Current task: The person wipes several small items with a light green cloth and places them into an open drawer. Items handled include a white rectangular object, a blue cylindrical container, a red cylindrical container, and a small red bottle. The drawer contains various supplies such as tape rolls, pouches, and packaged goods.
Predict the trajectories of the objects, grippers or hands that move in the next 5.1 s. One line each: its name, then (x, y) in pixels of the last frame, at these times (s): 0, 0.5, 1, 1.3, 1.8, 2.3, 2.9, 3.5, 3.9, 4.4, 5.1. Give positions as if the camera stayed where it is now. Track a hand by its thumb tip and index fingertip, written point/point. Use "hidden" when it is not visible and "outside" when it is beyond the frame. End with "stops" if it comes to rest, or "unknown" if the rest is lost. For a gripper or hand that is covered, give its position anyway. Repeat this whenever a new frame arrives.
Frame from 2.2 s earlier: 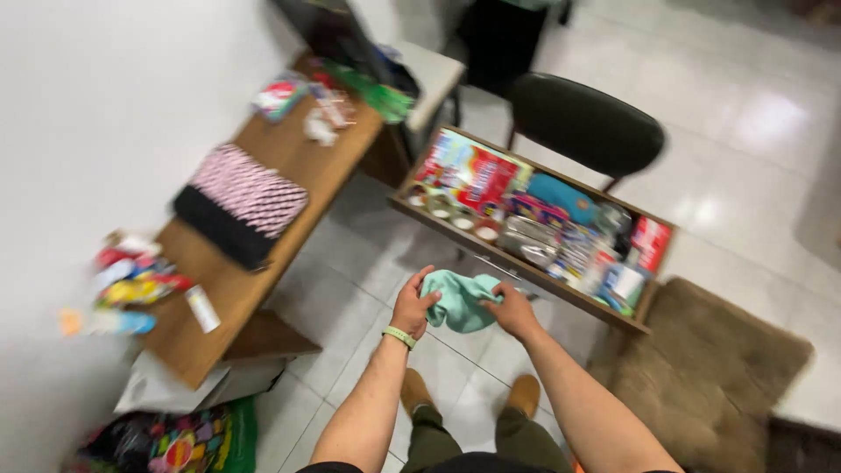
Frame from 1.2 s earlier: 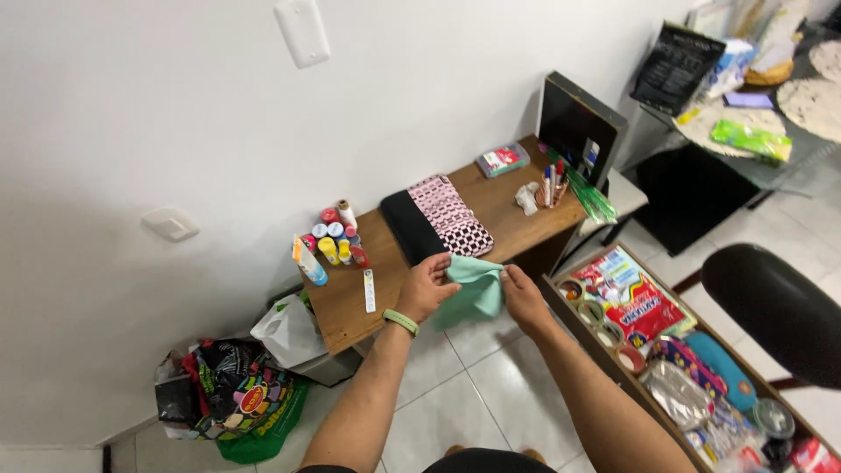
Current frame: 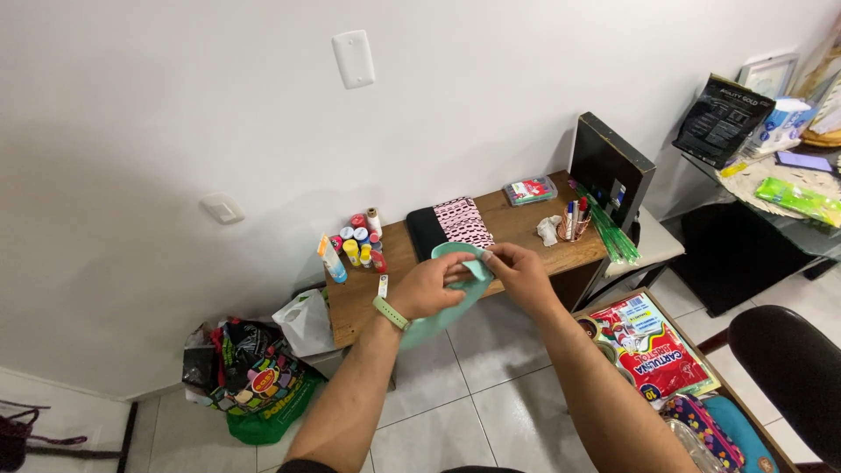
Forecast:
light green cloth: (453, 282) (478, 302) (481, 296) (478, 327) (472, 314) (447, 325) (385, 344) (336, 324) (336, 325) (339, 329) (353, 253)
blue cylindrical container with white cap: (360, 236) (360, 236) (360, 236) (360, 236) (360, 236) (360, 236) (360, 236) (360, 236) (360, 236) (367, 241) (392, 239)
left hand: (461, 298)/(474, 256) (466, 274)/(448, 278) (476, 310)/(465, 316) (455, 280)/(454, 266) (429, 278)/(420, 272) (431, 321)/(425, 307) (374, 333)/(375, 336) (324, 319)/(323, 317) (324, 322)/(324, 321) (326, 328)/(325, 325) (360, 267)/(352, 256)
right hand: (484, 258)/(480, 254) (482, 270)/(477, 263) (523, 232)/(524, 220) (485, 283)/(495, 245) (477, 289)/(476, 264) (461, 295)/(464, 291) (406, 309)/(409, 307) (362, 254)/(371, 248) (358, 242)/(361, 231) (368, 247)/(362, 234) (410, 217)/(402, 219)

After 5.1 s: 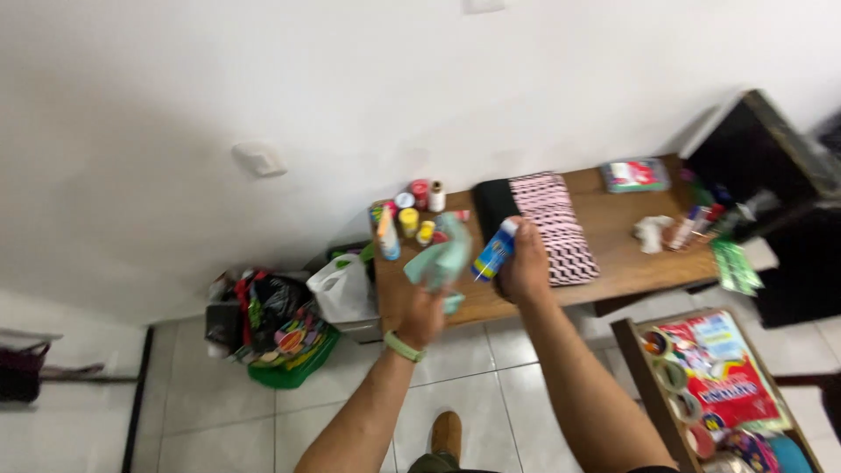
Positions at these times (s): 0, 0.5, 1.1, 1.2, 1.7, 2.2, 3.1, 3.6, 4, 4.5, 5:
light green cloth: (440, 260) (674, 387) outside outside outside (758, 415) outside outside outside outside outside
blue cylindrical container with white cap: (495, 250) (672, 336) (824, 399) (823, 401) (807, 411) (773, 437) outside outside outside outside outside
left hand: (449, 282)/(437, 263) (652, 419)/(696, 389) outside outside outside (839, 392)/(812, 401) outside outside outside outside outside
right hand: (527, 227)/(512, 224) (731, 316)/(671, 309) outside/(815, 360) outside outside/(836, 387) outside/(786, 410) outside outside outside outside outside

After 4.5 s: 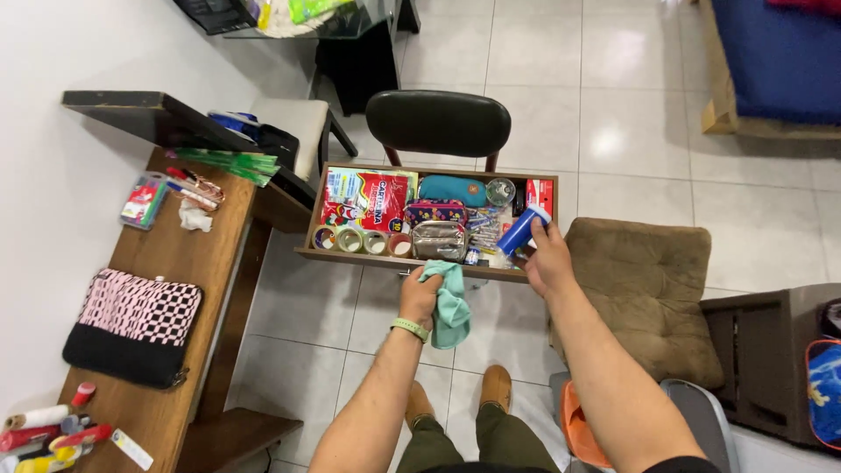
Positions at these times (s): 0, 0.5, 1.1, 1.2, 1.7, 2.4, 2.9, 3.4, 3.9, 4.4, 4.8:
light green cloth: (448, 302) (455, 285) (450, 275) (451, 278) (454, 285) (443, 274) (390, 271) (210, 360) outside outside outside
blue cylindrical container with white cap: (523, 230) (503, 247) (486, 253) stops
left hand: (440, 279)/(441, 270) (451, 270)/(447, 264) (449, 263)/(440, 256) (448, 266)/(442, 259) (452, 273)/(447, 267) (438, 259)/(435, 253) (362, 261)/(368, 254) (201, 350)/(193, 350) outside outside outside
right hand: (535, 218)/(533, 218) (495, 245)/(513, 238) (478, 257)/(493, 263) (477, 257)/(490, 260) (475, 260)/(491, 264) (476, 260)/(488, 255) (375, 238)/(376, 234) (192, 350)/(183, 318) (63, 454)/(56, 444) outside (24, 448)/(2, 448)

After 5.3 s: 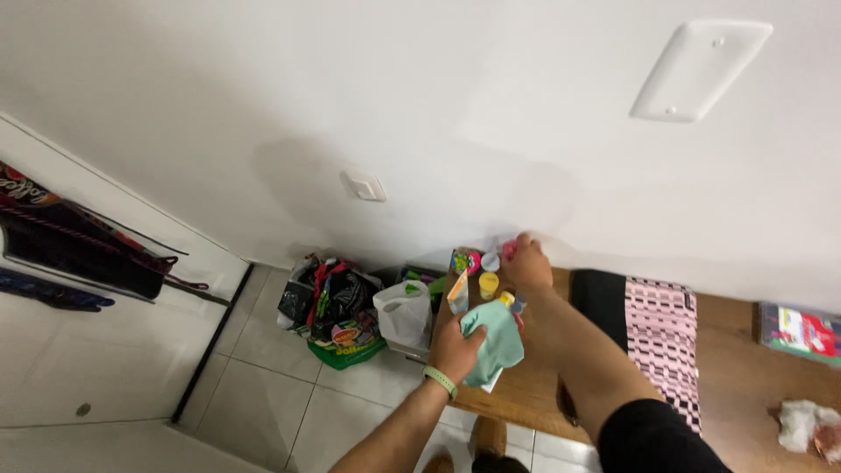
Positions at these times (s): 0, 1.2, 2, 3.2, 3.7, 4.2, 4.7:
light green cloth: (491, 339) (553, 438) outside outside outside outside outside
red cylindrical container: (511, 250) outside outside outside outside outside outside
left hand: (486, 325)/(475, 317) (558, 440)/(567, 420) outside outside unknown
right hand: (506, 253)/(520, 248) (622, 472)/(575, 469) outside outside outside outside outside

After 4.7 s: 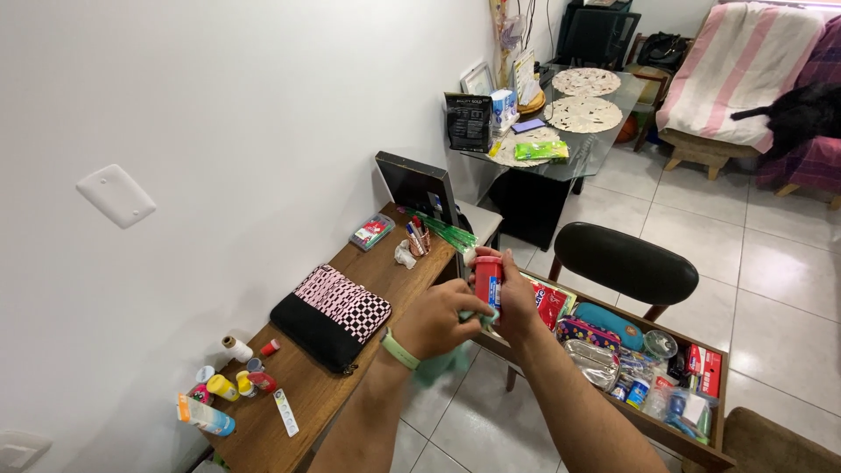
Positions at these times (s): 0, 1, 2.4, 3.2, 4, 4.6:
light green cloth: (449, 348) (473, 309) (485, 358) (549, 394) (673, 393) (662, 410)
red cylindrical container: (488, 286) (489, 279) (518, 280) (599, 364) (721, 398) (683, 395)
left hand: (477, 320)/(492, 313) (479, 305)/(487, 298) (489, 308)/(503, 299) (562, 354)/(574, 347) (673, 361)/(677, 353) (661, 383)/(660, 378)
right hand: (512, 251)/(478, 248) (514, 263)/(493, 264) (533, 264)/(528, 249) (613, 349)/(605, 349) (709, 382)/(725, 384) (673, 392)/(686, 395)

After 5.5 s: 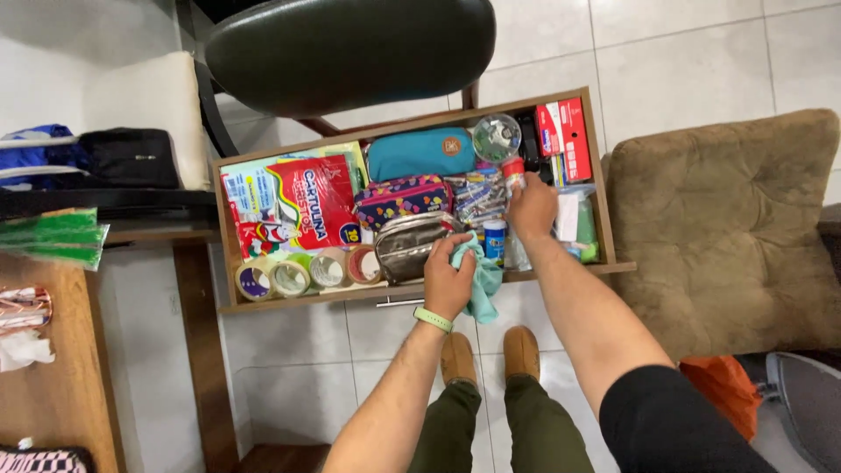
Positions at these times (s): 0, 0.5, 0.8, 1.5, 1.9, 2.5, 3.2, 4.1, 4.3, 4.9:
light green cloth: (480, 279) (478, 285) (470, 293) (472, 295) (475, 294) (477, 295) (474, 307) (416, 378) outside outside
left hand: (467, 250)/(471, 236) (465, 260)/(469, 245) (458, 268)/(462, 253) (461, 271)/(464, 255) (462, 268)/(465, 254) (464, 269)/(466, 256) (461, 279)/(462, 263) (378, 336)/(383, 314) (260, 435)/(277, 406) outside
right hand: (516, 188)/(526, 180) (509, 198)/(527, 177) (507, 193)/(528, 177) (525, 193)/(517, 184) (509, 210)/(516, 185) (519, 199)/(525, 189) (482, 240)/(486, 212) (471, 286)/(489, 257) (388, 293)/(396, 278) outside

